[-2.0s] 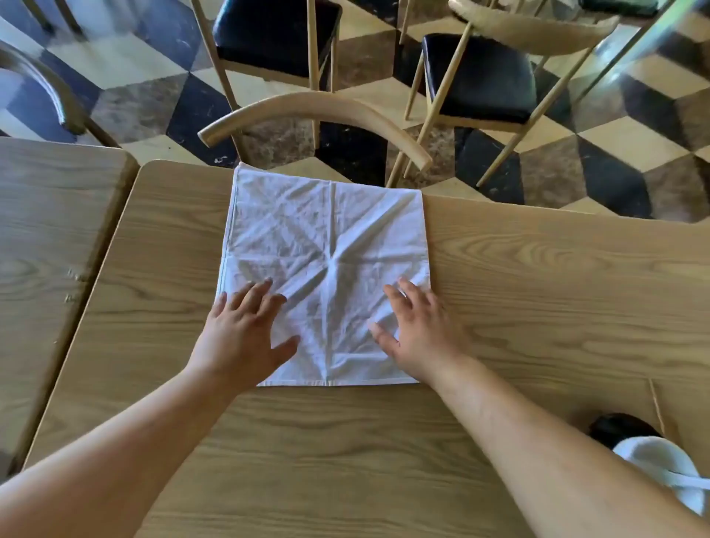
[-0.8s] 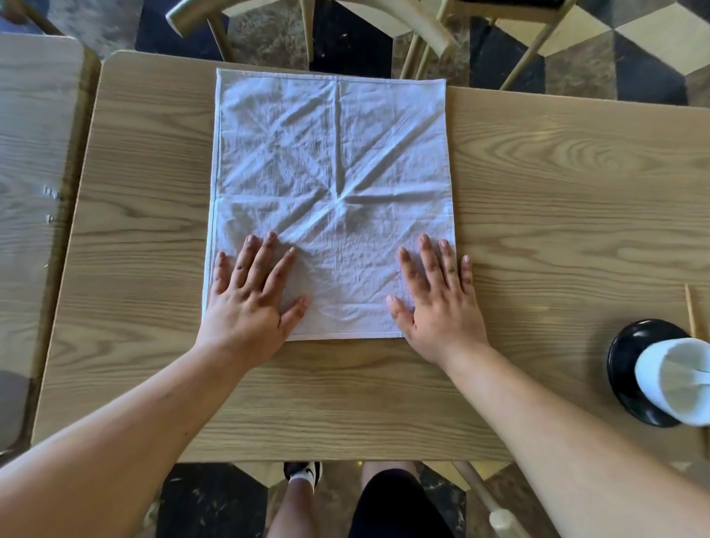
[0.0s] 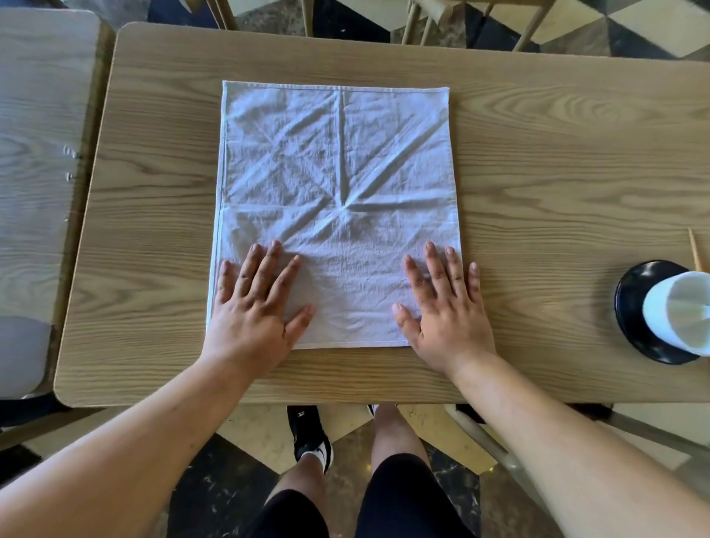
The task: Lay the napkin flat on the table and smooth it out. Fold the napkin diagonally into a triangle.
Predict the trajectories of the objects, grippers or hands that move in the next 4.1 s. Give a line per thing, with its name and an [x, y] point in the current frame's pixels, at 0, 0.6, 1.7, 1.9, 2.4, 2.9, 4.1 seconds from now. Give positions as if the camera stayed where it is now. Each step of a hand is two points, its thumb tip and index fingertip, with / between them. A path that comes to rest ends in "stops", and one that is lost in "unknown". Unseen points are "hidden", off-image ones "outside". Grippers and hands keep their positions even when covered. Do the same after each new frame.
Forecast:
white cloth napkin: [338, 211] [340, 255] [335, 265] [334, 262] [314, 235] [283, 212] [304, 162]
left hand: [310, 304]/[291, 252] [305, 352]/[290, 298] [246, 260]/[208, 227] [237, 250]/[184, 207] [217, 234]/[181, 196] [216, 237]/[184, 202] [213, 237]/[182, 204]
right hand: [401, 306]/[413, 257] [400, 356]/[416, 305] [462, 385]/[456, 373] [443, 347]/[447, 347] [352, 240]/[356, 240] [260, 127]/[266, 129] [234, 211]/[225, 177]

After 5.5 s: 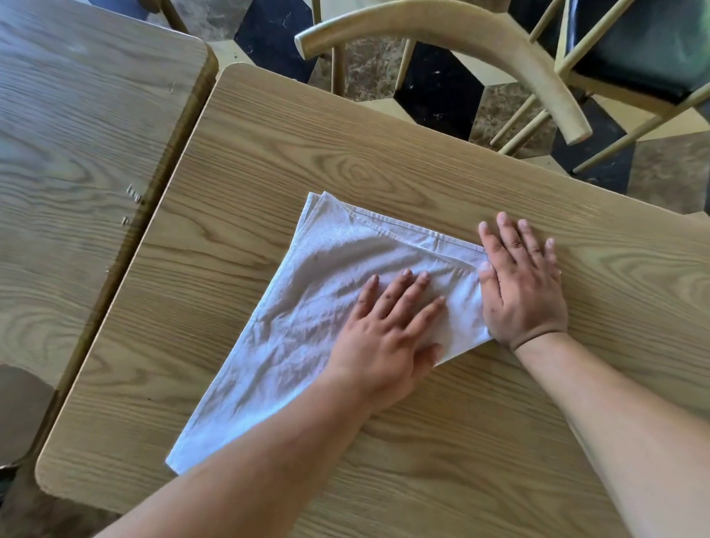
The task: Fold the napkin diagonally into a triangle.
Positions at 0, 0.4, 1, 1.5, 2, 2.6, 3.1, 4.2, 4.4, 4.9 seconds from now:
white cloth napkin: [338, 300] [360, 317] [368, 319] [351, 317] [290, 351] [269, 367] [280, 353] [287, 307] [295, 377] [285, 360]
left hand: [436, 345]/[433, 296] [275, 391]/[269, 323] [280, 391]/[270, 322] [281, 393]/[271, 321] [187, 423]/[172, 373] [152, 414]/[170, 378] [190, 436]/[177, 381] [357, 397]/[372, 348] [339, 335]/[356, 292] [307, 237]/[298, 188]
right hand: [488, 269]/[489, 226] [491, 267]/[491, 226] [511, 297]/[560, 282] [500, 326]/[536, 273] [316, 396]/[333, 334] [224, 480]/[208, 452] [228, 496]/[222, 441] [364, 446]/[376, 376] stops

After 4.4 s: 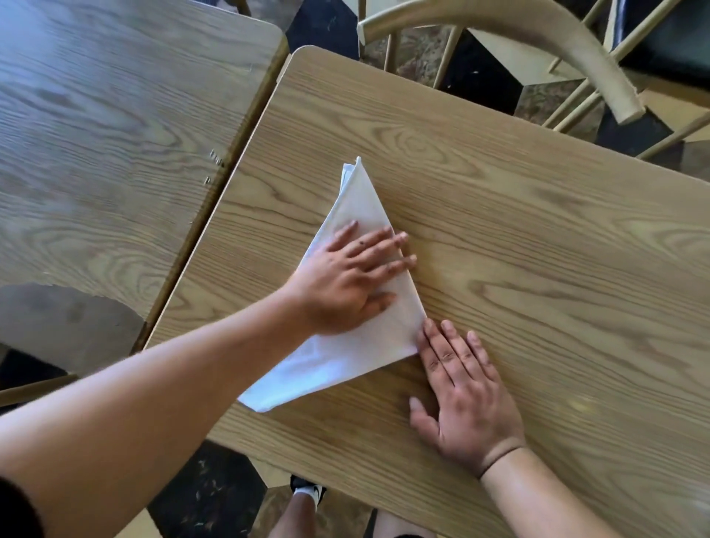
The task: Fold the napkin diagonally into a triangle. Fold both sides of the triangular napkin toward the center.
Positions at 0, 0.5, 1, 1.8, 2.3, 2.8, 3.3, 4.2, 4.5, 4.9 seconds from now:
white cloth napkin: [349, 327] [343, 310] [351, 286] [343, 296] [354, 297] [301, 337] [316, 344] [341, 301] [348, 298] [343, 311]
left hand: [392, 290]/[409, 252] [367, 199]/[360, 155] [353, 367]/[357, 319] [306, 375]/[306, 323] [303, 377]/[304, 323] [260, 357]/[257, 348] [238, 379]/[237, 368] [271, 371]/[241, 355] [293, 381]/[272, 396] [279, 324]/[246, 300]
right hand: [413, 396]/[425, 331] [413, 399]/[425, 333] [415, 398]/[425, 333] [396, 295]/[399, 275] [356, 190]/[364, 181] [324, 277]/[323, 280] [274, 406]/[257, 392] [305, 407]/[314, 359] [294, 409]/[308, 357] [330, 396]/[310, 387]

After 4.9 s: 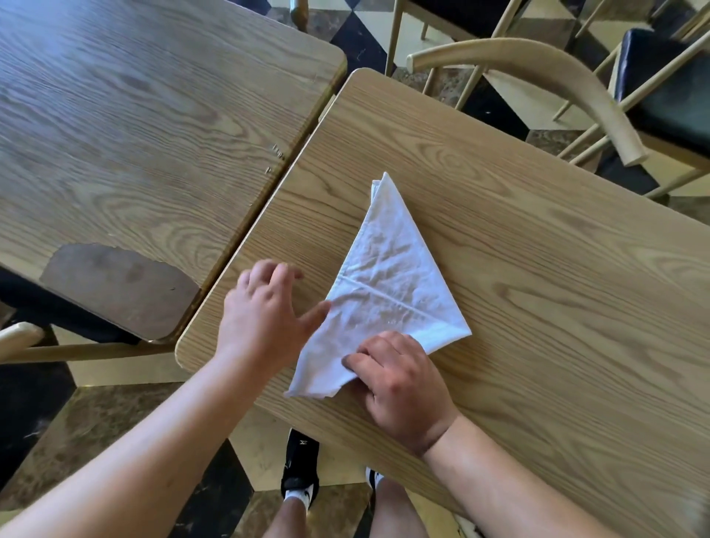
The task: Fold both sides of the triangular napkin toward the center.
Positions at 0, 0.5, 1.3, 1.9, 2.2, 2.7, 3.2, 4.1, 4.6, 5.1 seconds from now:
white cloth napkin: [388, 294] [375, 253] [396, 248] [412, 252] [395, 235] [404, 258] [399, 258] [387, 308] [381, 320] [369, 309]
left hand: [330, 299]/[298, 277] [337, 254]/[323, 212] [349, 263]/[322, 213] [420, 264]/[416, 232] [443, 302]/[453, 260] [414, 228]/[415, 182] [415, 228]/[413, 185] [376, 343]/[364, 358] [370, 338]/[360, 363] [365, 301]/[331, 234]
right hand: [371, 369]/[351, 360] [393, 254]/[404, 260] [396, 305]/[417, 263] [441, 323]/[459, 282] [440, 324]/[458, 283] [441, 325]/[458, 282] [442, 323]/[458, 281] [366, 395]/[386, 326] [384, 375]/[377, 337] [379, 337]/[394, 348]

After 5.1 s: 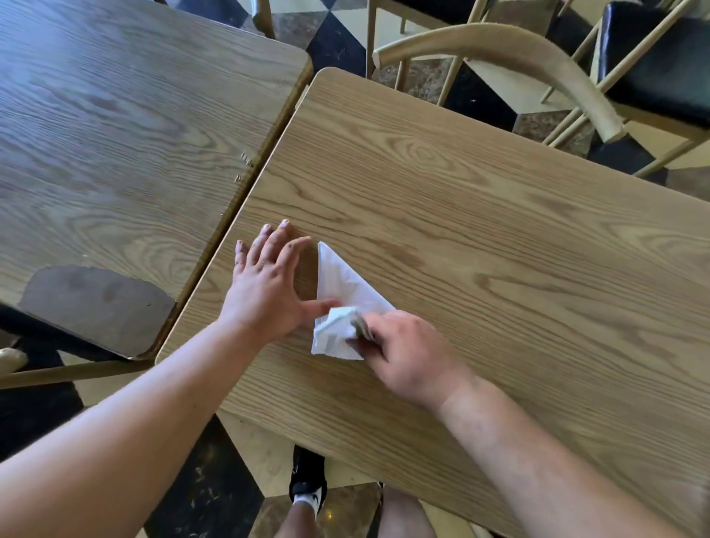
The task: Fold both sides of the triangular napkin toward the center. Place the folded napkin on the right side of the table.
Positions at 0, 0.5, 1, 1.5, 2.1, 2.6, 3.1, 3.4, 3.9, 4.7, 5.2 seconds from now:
white cloth napkin: [344, 311] [342, 293] [322, 281] [327, 262] [345, 284] [348, 294] [352, 294] [352, 295] [439, 302] outside outside
left hand: [340, 302]/[304, 237] [326, 297]/[307, 238] [301, 261]/[293, 227] [321, 289]/[312, 237] [329, 292]/[322, 265] [339, 279]/[346, 239] [337, 274]/[343, 238] [337, 273]/[339, 247] [409, 294]/[376, 313] outside outside
right hand: [353, 338]/[368, 349] [334, 263]/[355, 270] [327, 254]/[343, 260] [311, 296]/[325, 258] [390, 311]/[398, 275] [390, 311]/[398, 276] [391, 313]/[399, 276] [390, 312]/[398, 276] [446, 317]/[440, 333] outside outside

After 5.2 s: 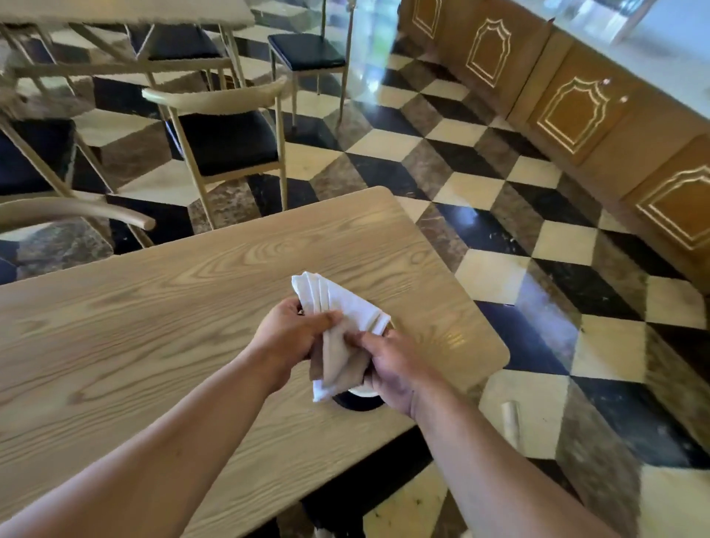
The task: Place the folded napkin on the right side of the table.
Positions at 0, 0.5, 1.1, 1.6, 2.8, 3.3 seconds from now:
white cloth napkin: [338, 327] [442, 306] [459, 313] [451, 310] [446, 325] [444, 313]
left hand: [339, 315]/[333, 311] [430, 283]/[419, 278] [440, 291]/[433, 273] [458, 290]/[456, 272] [462, 306]/[470, 291] [445, 288]/[448, 273]
right hand: [343, 338]/[335, 330] [437, 330]/[431, 330] [459, 337]/[462, 333] [448, 308]/[469, 288] [441, 332]/[465, 309] [442, 334]/[464, 311]

